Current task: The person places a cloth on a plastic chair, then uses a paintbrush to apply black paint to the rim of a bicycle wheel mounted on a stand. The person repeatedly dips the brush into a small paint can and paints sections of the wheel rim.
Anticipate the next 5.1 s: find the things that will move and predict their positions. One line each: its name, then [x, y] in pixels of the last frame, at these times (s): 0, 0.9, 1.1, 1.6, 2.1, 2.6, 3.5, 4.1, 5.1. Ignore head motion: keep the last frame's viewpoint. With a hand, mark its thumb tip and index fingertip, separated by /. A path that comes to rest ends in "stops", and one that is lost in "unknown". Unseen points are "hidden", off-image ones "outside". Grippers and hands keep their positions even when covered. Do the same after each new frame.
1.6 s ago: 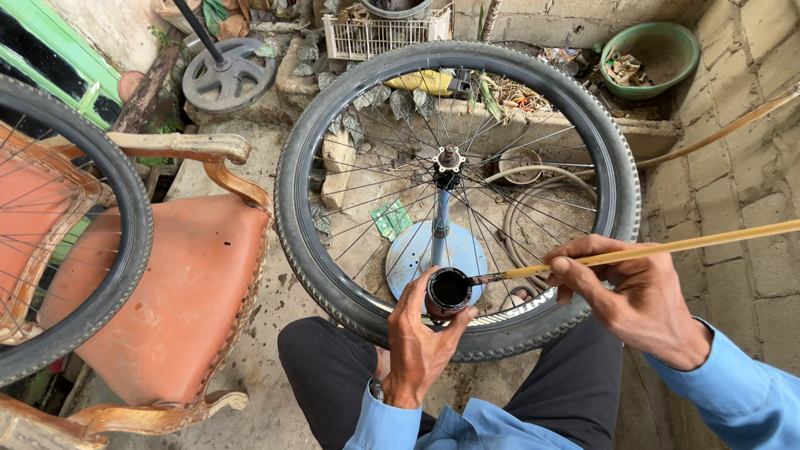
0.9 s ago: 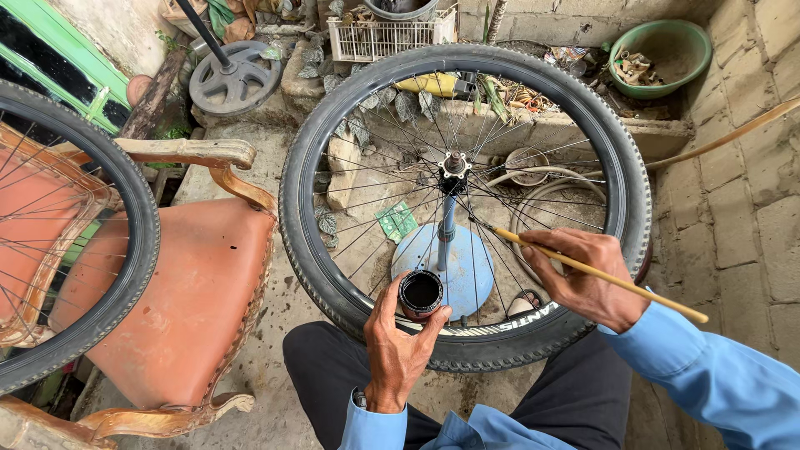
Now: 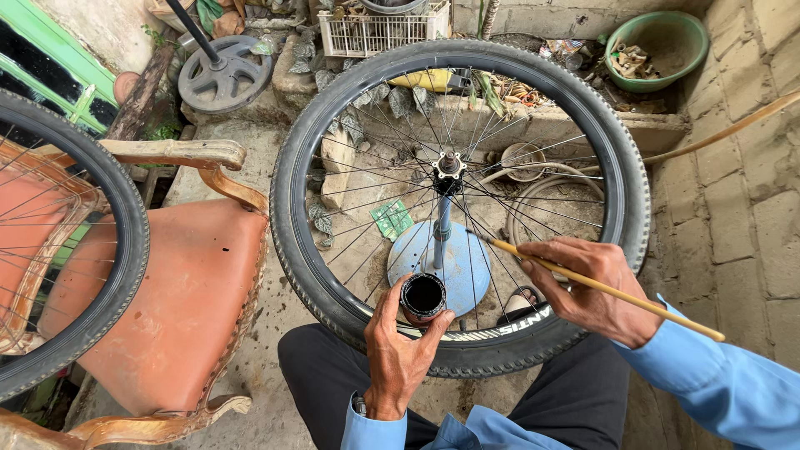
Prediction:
long wooden paintbrush: [595, 285] [629, 346] [627, 336] [623, 331] [620, 325] [615, 290] [621, 272] [613, 290] [636, 310]
right hand: [527, 267]/[523, 250] [564, 353]/[549, 332] [570, 344]/[549, 325] [571, 343]/[549, 322] [564, 336]/[541, 322] [559, 299]/[539, 291] [545, 270]/[533, 260] [535, 268]/[525, 254] [553, 301]/[532, 285]

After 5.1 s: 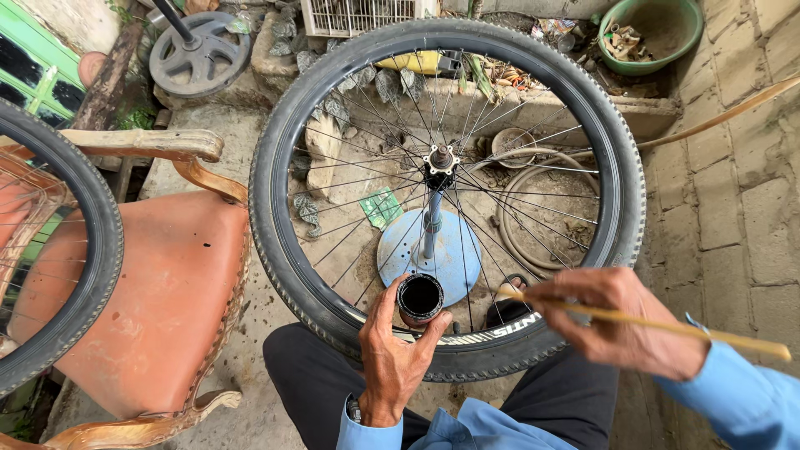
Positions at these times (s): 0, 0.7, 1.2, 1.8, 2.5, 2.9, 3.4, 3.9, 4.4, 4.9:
long wooden paintbrush: [635, 320] [598, 294] [621, 329] [591, 281] [603, 358] [634, 386] [557, 235] [536, 223] [542, 234] [541, 240]
right hand: [549, 308]/[527, 291] [528, 285]/[519, 265] [548, 329]/[528, 310] [522, 267]/[515, 250] [540, 335]/[520, 312] [558, 349]/[547, 326] [511, 211]/[510, 193] [502, 207]/[499, 186] [504, 214]/[503, 192] [503, 218]/[500, 198]

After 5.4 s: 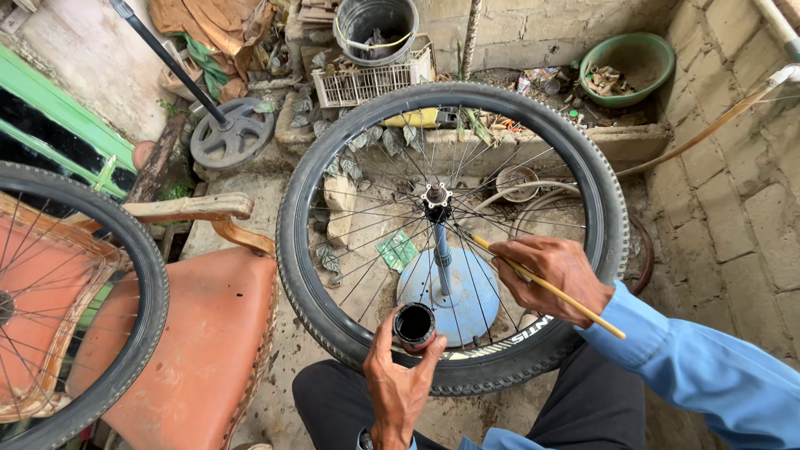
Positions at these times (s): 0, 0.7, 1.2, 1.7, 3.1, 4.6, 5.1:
small can of black paint: [414, 328] [415, 327] [446, 330] [452, 331] [406, 323] stops
long wooden paintbrush: [541, 281] [625, 314] [622, 325] [600, 316] [557, 266] [570, 284] [589, 310]
left hand: [439, 339]/[401, 309] [442, 340]/[406, 308] [473, 344]/[432, 307] [478, 346]/[437, 309] [431, 330]/[389, 303] stops
right hand: [498, 264]/[494, 249] [539, 294]/[532, 282] [521, 332]/[512, 322] [515, 328]/[506, 319] [495, 261]/[491, 249] [503, 283]/[498, 273] [514, 311]/[508, 299]

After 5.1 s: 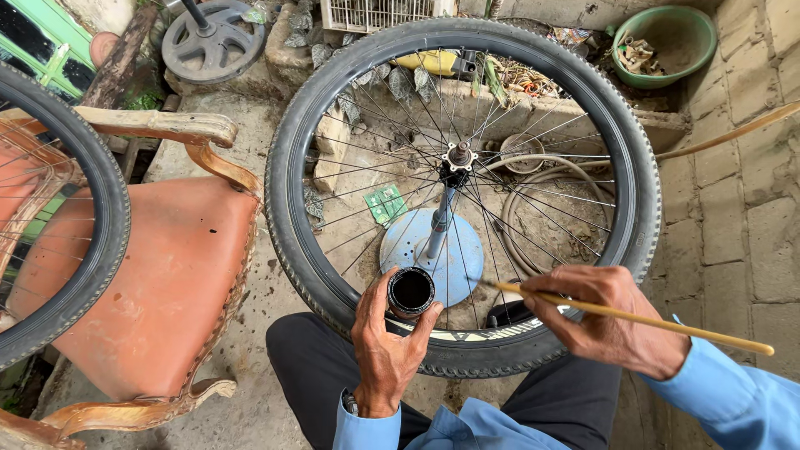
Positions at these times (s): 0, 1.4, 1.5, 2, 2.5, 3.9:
long wooden paintbrush: [619, 314] [626, 325] [624, 325] [623, 325] [621, 322] [619, 297]
right hand: [532, 301]/[526, 286] [554, 340]/[542, 329] [554, 341]/[542, 329] [544, 342]/[533, 330] [543, 337]/[533, 328] [537, 310]/[525, 297]

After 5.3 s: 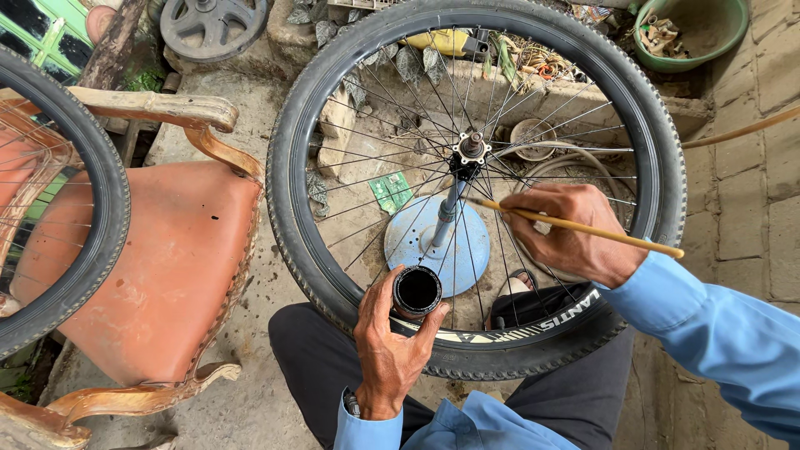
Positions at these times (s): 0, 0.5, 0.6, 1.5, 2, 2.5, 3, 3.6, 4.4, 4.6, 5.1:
small can of black paint: [416, 294] [415, 293] [415, 292] [415, 294] [415, 294] [415, 294] [417, 295] [421, 306] [423, 319] stops
long wooden paintbrush: [571, 225] [616, 308] [620, 321] [649, 339] [644, 323] [603, 223] [588, 216] [542, 253] [542, 253] [546, 253] [535, 243]
left hand: [444, 309]/[402, 268] [443, 308]/[399, 268] [443, 308]/[399, 268] [443, 308]/[397, 269] [443, 309]/[399, 269] [442, 309]/[398, 270] [444, 309]/[401, 270] [450, 323]/[406, 280] [451, 333]/[408, 289] [454, 335]/[408, 291] [457, 336]/[412, 291]
right hand: [510, 216]/[505, 204] [534, 296]/[524, 283] [538, 310]/[527, 294] [558, 352]/[541, 335] [554, 336]/[532, 321] [528, 237]/[518, 230] [516, 213]/[512, 201] [505, 232]/[502, 217] [509, 236]/[505, 216] [509, 235]/[506, 216] [507, 229]/[505, 205]

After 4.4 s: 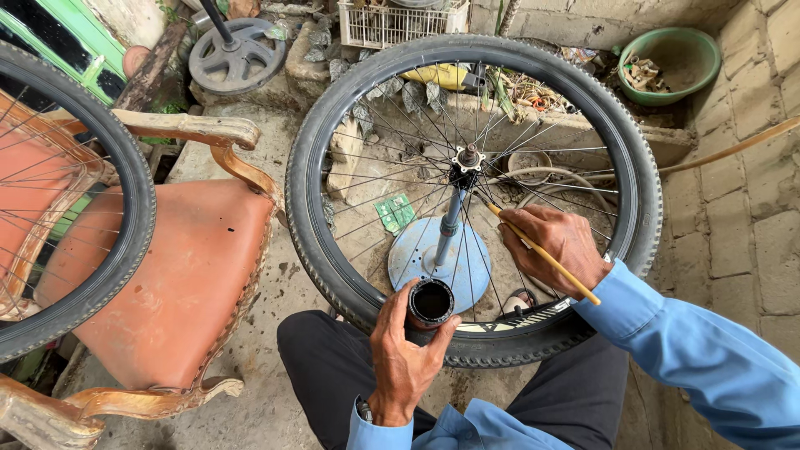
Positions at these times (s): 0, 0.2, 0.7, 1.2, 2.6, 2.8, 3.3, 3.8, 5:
small can of black paint: [429, 307] [431, 309] [434, 308] [434, 308] [417, 305] [399, 299] [380, 301] [390, 298] [410, 305]
long wooden paintbrush: [536, 247] [540, 247] [530, 240] [528, 240] [559, 279] [567, 273] [575, 276] [585, 280] [551, 326]
left hand: [455, 320]/[415, 281] [457, 322]/[416, 282] [460, 321]/[420, 281] [459, 321]/[419, 281] [445, 315]/[406, 278] [429, 308]/[389, 273] [413, 307]/[373, 276] [422, 305]/[382, 273] [438, 315]/[397, 279]
right hand: [506, 232]/[502, 215] [506, 231]/[503, 215] [505, 228]/[502, 207] [504, 227]/[500, 208] [512, 263]/[507, 246] [516, 259]/[512, 244] [520, 260]/[517, 242] [525, 262]/[523, 247] [501, 294]/[499, 285]

